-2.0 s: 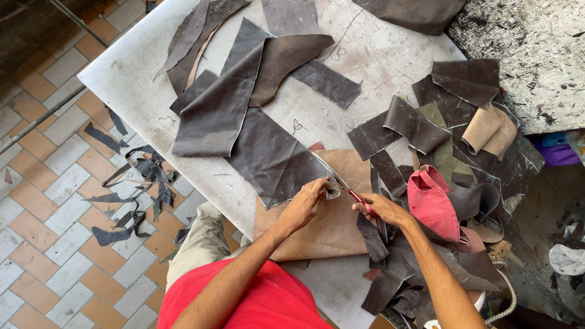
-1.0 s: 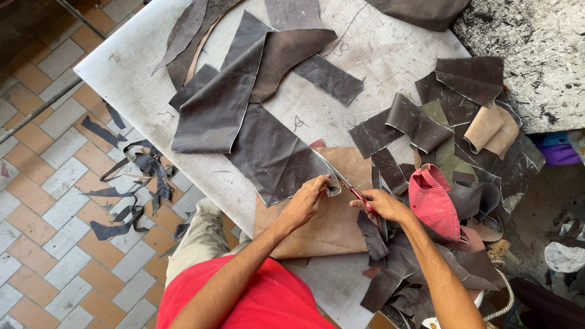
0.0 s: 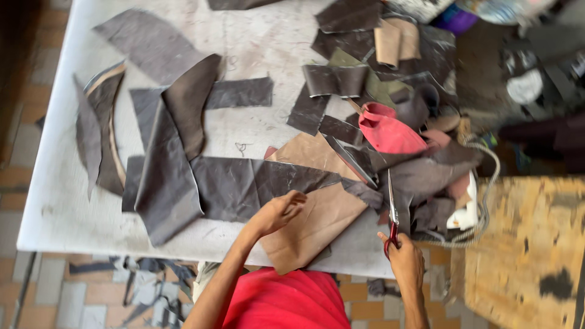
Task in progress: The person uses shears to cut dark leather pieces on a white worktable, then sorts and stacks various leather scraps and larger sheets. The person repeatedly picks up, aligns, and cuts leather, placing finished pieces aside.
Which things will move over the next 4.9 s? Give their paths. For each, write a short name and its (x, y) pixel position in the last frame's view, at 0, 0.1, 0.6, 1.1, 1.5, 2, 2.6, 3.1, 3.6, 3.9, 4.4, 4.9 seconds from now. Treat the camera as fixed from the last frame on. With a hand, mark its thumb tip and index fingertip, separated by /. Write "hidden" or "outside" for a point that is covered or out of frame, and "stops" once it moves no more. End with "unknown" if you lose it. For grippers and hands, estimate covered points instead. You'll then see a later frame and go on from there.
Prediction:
red-handled shears: (393, 222) (387, 230) (378, 238) stops
long dark leather piece with tan back: (247, 186) (247, 186) (247, 186) (247, 186) (247, 186) (247, 186) hidden hidden hidden (203, 192) (198, 188) (242, 186)
curved dark brown leather panel: (174, 154) (174, 154) (196, 158) (206, 153) (262, 190) (232, 206) (232, 192) (236, 192) (231, 191) (204, 188) (167, 203) (201, 196)
left hand: (301, 208)/(303, 199) (281, 206)/(282, 196) (204, 233)/(197, 205) (203, 202)/(205, 187) (191, 232)/(182, 206) (170, 184)/(161, 179) (156, 178)/(146, 173) (152, 178)/(133, 165) (156, 174)/(145, 169) (157, 168)/(148, 167) (160, 175)/(143, 166) (198, 167)/(191, 157)
right hand: (382, 238)/(396, 252) (376, 242)/(387, 250) (334, 232)/(344, 227) (225, 211)/(209, 212) (308, 192)/(298, 180) (347, 214)/(324, 201) (325, 178)/(334, 167) (328, 180)/(333, 166) (330, 181)/(339, 170) (239, 177)/(246, 161) (237, 182)/(250, 173) (293, 189)/(298, 179)

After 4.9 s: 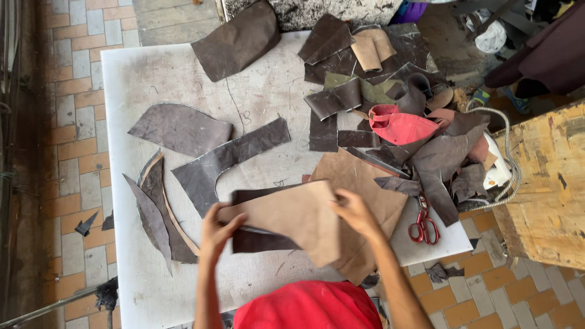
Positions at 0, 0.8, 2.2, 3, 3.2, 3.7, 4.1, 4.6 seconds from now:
long dark leather piece with tan back: (292, 218) (338, 201) (324, 240) stops
curved dark brown leather panel: (259, 239) (323, 213) hidden (328, 218) stops
wide dark brown leather strip: (238, 41) (238, 41) (260, 134) (261, 175) (264, 183) (274, 201) (273, 202) (236, 215)
left hand: (244, 216)/(233, 209) (255, 245)/(246, 208) (258, 204)/(240, 190) (177, 217)/(184, 221) (172, 225)/(178, 223) (178, 237)/(189, 233) (179, 236)/(185, 235) (178, 237)/(184, 236)
right hand: (330, 205)/(330, 195) (336, 183)/(346, 173) (289, 130)/(286, 130) (357, 157)/(351, 158) (368, 165)/(364, 164) (363, 179)/(368, 173) (364, 175)/(364, 173) (268, 185)/(267, 180)

